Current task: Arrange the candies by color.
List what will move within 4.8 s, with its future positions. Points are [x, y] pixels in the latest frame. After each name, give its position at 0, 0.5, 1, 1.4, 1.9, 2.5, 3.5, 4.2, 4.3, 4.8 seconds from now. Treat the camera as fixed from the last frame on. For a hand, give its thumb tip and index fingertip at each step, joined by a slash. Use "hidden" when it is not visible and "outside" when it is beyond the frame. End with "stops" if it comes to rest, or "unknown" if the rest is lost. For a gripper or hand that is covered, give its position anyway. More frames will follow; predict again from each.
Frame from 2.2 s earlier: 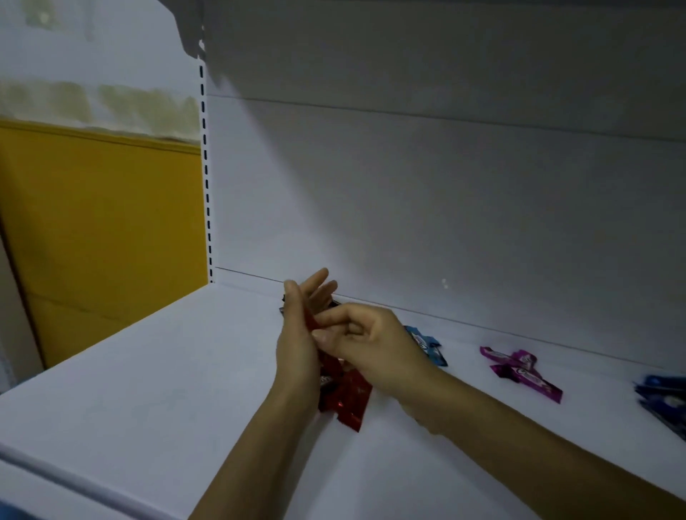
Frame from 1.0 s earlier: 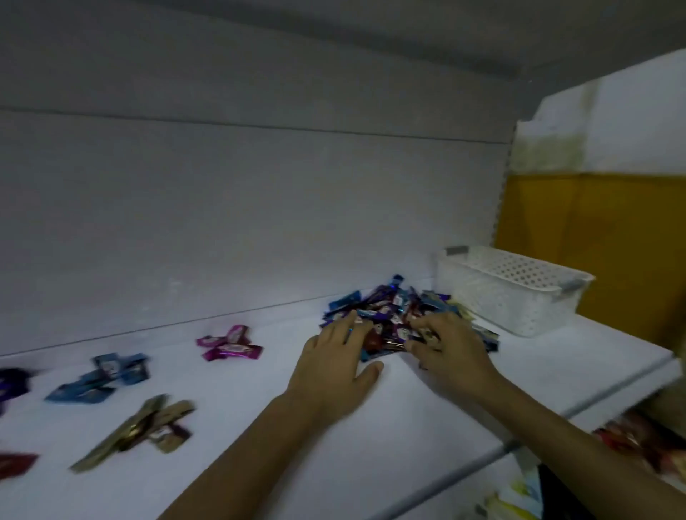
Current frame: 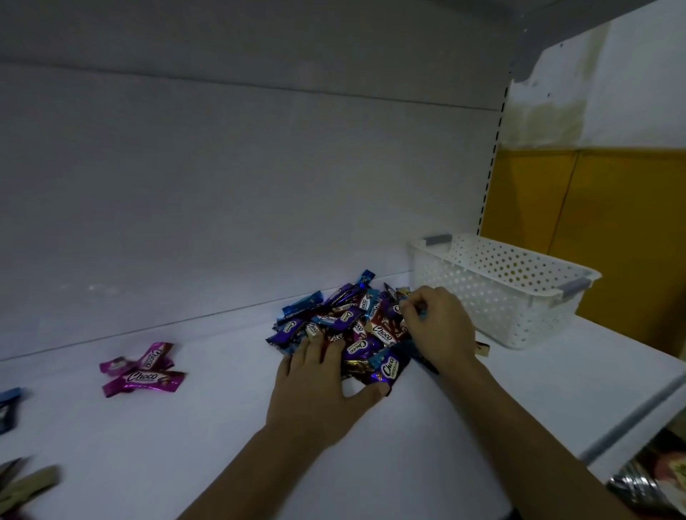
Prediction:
pile of mixed candies: [348, 327] [349, 328] [359, 320] [363, 321] [366, 314] stops
handful of mixed candies: hidden hidden hidden [322, 336] [276, 329] [266, 319] hidden hidden hidden hidden
purple candy: hidden hidden hidden hidden hidden [298, 299] outside hidden hidden hidden
gold candy: hidden hidden hidden hidden [283, 290] [272, 279] outside outside outside outside
purple candy: hidden hidden hidden hidden [270, 316] [255, 302] hidden outside hidden outside
gold candy: hidden hidden hidden hidden [251, 322] [235, 317] hidden hidden hidden hidden
long blue candy: hidden hidden hidden hidden [293, 359] [278, 356] hidden hidden hidden hidden
left hand: [383, 382]/[340, 328] [392, 385]/[348, 324] [384, 386]/[336, 308] [331, 341]/[329, 318] [290, 321]/[290, 314] [283, 310]/[286, 304] outside outside outside outside
right hand: [405, 299]/[406, 305] [396, 304]/[401, 312] [343, 314]/[332, 337] [372, 302]/[361, 323] [312, 380]/[327, 299] [308, 301]/[311, 286] outside outside outside outside

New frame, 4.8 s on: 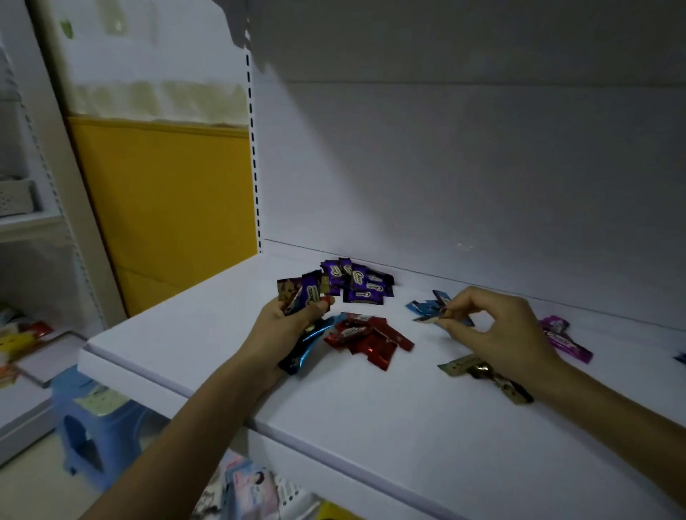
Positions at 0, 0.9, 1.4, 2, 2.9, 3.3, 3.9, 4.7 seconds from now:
handful of mixed candies: [305, 313] [316, 319] [308, 309] [311, 307] [318, 320] [398, 309] [412, 306] [398, 300]
gold candy: [431, 318] [441, 361] stops
purple candy: [310, 291] [324, 293] [346, 266] [345, 269] hidden hidden hidden hidden
gold candy: [287, 289] [301, 287] [303, 276] [306, 276] [405, 293] [469, 357] stops
blue candy: hidden hidden [320, 284] [323, 283] [333, 293] [419, 284] [473, 274] [461, 292]
long blue candy: [308, 342] [321, 349] [305, 331] [306, 332] [311, 341] [393, 336] [416, 325] [422, 303]
left hand: [329, 298]/[331, 295] [334, 303]/[333, 295] [302, 283]/[311, 281] [302, 284]/[310, 280] [313, 292]/[326, 283] [400, 285]/[416, 279] [415, 281]/[425, 266] [406, 271]/[414, 258]
right hand: [439, 326]/[442, 318] [316, 280]/[317, 278] [348, 250]/[342, 248] [347, 258]/[343, 271] [415, 298]/[410, 293] [474, 327]/[468, 335] [482, 282]/[483, 279] [412, 300]/[410, 283]

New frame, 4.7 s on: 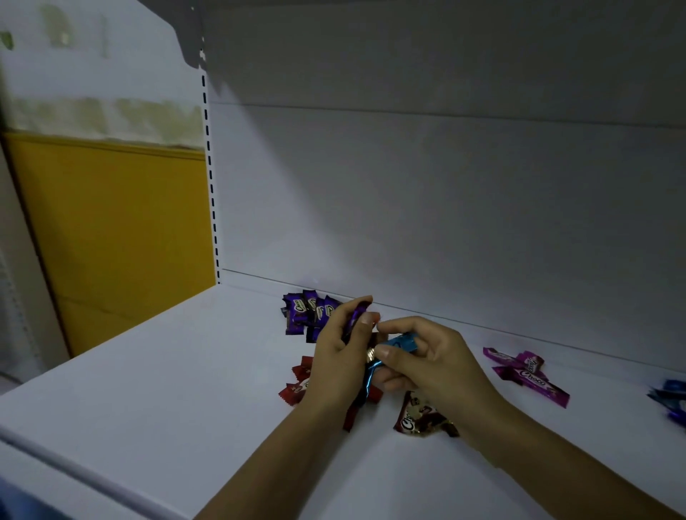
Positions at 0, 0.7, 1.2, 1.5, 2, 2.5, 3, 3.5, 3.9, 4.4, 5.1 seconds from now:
handful of mixed candies: [362, 345] [370, 332] [373, 346] [362, 354] [358, 348] [369, 337] [386, 359] [352, 340] [257, 380] [247, 365] hidden
blue candy: [431, 332] [419, 352] [419, 352] [419, 352] hidden hidden hidden hidden hidden hidden hidden
long blue candy: [388, 352] [445, 324] [438, 348] [434, 363] hidden hidden hidden hidden hidden hidden hidden
blue candy: hidden [385, 325] [388, 335] [442, 317] hidden hidden hidden hidden hidden hidden hidden
gold candy: hidden hidden [362, 362] [361, 362] [359, 361] [429, 353] [442, 408] [442, 408] hidden hidden hidden
red candy: hidden hidden hidden [371, 341] [359, 340] [381, 331] [407, 370] [426, 334] [326, 374] [328, 378] [330, 382]
purple candy: hidden hidden hidden hidden hidden hidden hidden hidden [270, 399] [265, 377] hidden
purple candy: hidden hidden hidden hidden hidden hidden hidden hidden [240, 369] [226, 357] [245, 344]
left hand: [371, 312]/[379, 298] [382, 337]/[381, 308] [378, 325]/[395, 330] [378, 353]/[368, 333] [364, 331]/[373, 325] [382, 332]/[386, 332] [418, 373]/[403, 347] [369, 337]/[367, 330] [266, 352]/[272, 371] [252, 340]/[263, 366] [259, 349]/[279, 376]
right hand: [377, 347]/[375, 327] [447, 319]/[451, 310] [394, 330]/[392, 330] [449, 322]/[451, 312] [373, 377]/[365, 340] [430, 342]/[429, 347] [422, 359]/[418, 359] [444, 335]/[443, 339] [334, 371]/[346, 372] [265, 368]/[264, 359] [275, 290]/[269, 319]

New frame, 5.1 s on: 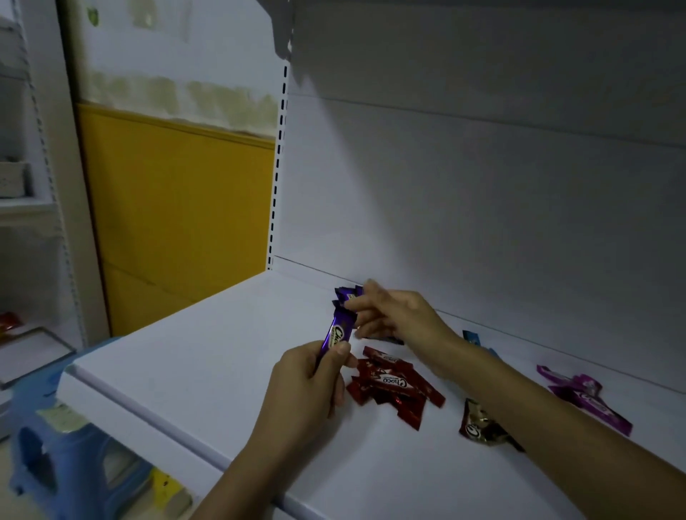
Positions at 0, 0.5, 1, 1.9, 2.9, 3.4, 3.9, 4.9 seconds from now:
purple candy: [337, 332] [387, 299] [389, 314] hidden hidden hidden hidden hidden
left hand: [338, 338]/[355, 367] [374, 356]/[338, 305] [389, 377]/[359, 317] outside outside outside outside outside
right hand: [361, 283]/[345, 310] [392, 293]/[395, 288] [410, 346]/[418, 311] outside outside outside outside outside

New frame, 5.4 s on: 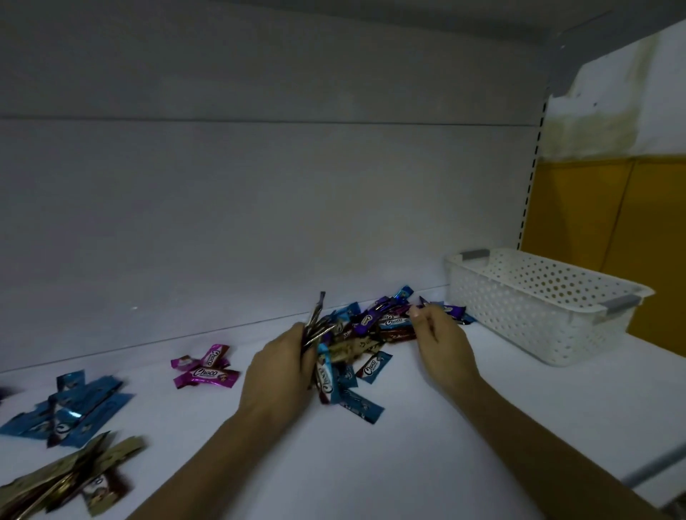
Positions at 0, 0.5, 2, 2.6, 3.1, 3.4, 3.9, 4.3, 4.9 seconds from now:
pile of mixed candies: [381, 330] [373, 337] [373, 363] [384, 373] [369, 374] stops
handful of mixed candies: [315, 330] [313, 337] [292, 329] [289, 327] [295, 324] [324, 341] [307, 346] [302, 331] [272, 332]
left hand: [313, 339]/[314, 344] [311, 346]/[313, 346] [296, 336]/[301, 340] [295, 333]/[301, 340] [293, 335]/[299, 342] [317, 346]/[322, 333] [297, 330]/[311, 328] [294, 319]/[305, 317] [273, 306]/[294, 322]
right hand: [412, 308]/[410, 325] [396, 284]/[417, 275] [344, 317]/[347, 313] [402, 296]/[402, 297] [365, 283]/[380, 282] [327, 304]/[317, 319] [319, 310]/[323, 304] [302, 337]/[303, 315] [282, 342]/[276, 325]

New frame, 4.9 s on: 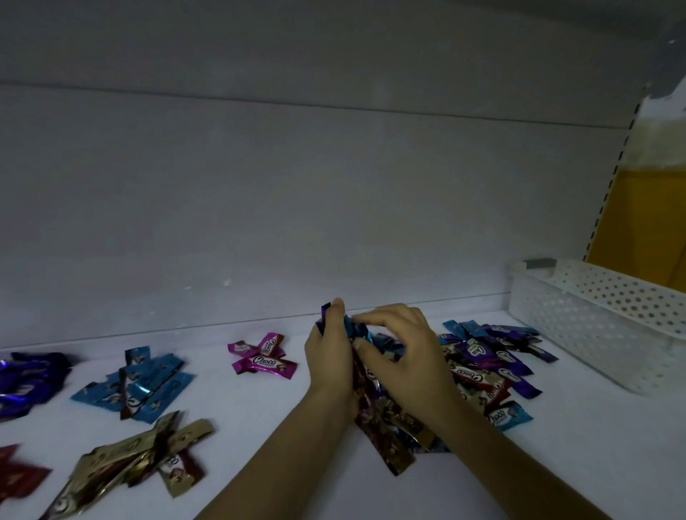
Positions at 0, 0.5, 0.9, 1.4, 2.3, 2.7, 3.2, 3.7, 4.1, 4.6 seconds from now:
handful of mixed candies: [341, 327] [136, 356] outside outside outside outside outside outside outside outside
blue candy: [359, 332] [228, 316] [116, 385] [100, 400] [100, 400] [100, 400] [100, 400] hidden hidden hidden
blue candy: hidden hidden hidden hidden outside outside [75, 364] [91, 398] stops
left hand: [342, 301]/[359, 318] [128, 304]/[132, 337] outside outside outside outside outside outside outside outside
right hand: [354, 339]/[350, 321] [218, 302]/[215, 314] [52, 340]/[83, 357] [97, 345]/[92, 342] outside outside [84, 339]/[77, 340] outside outside outside

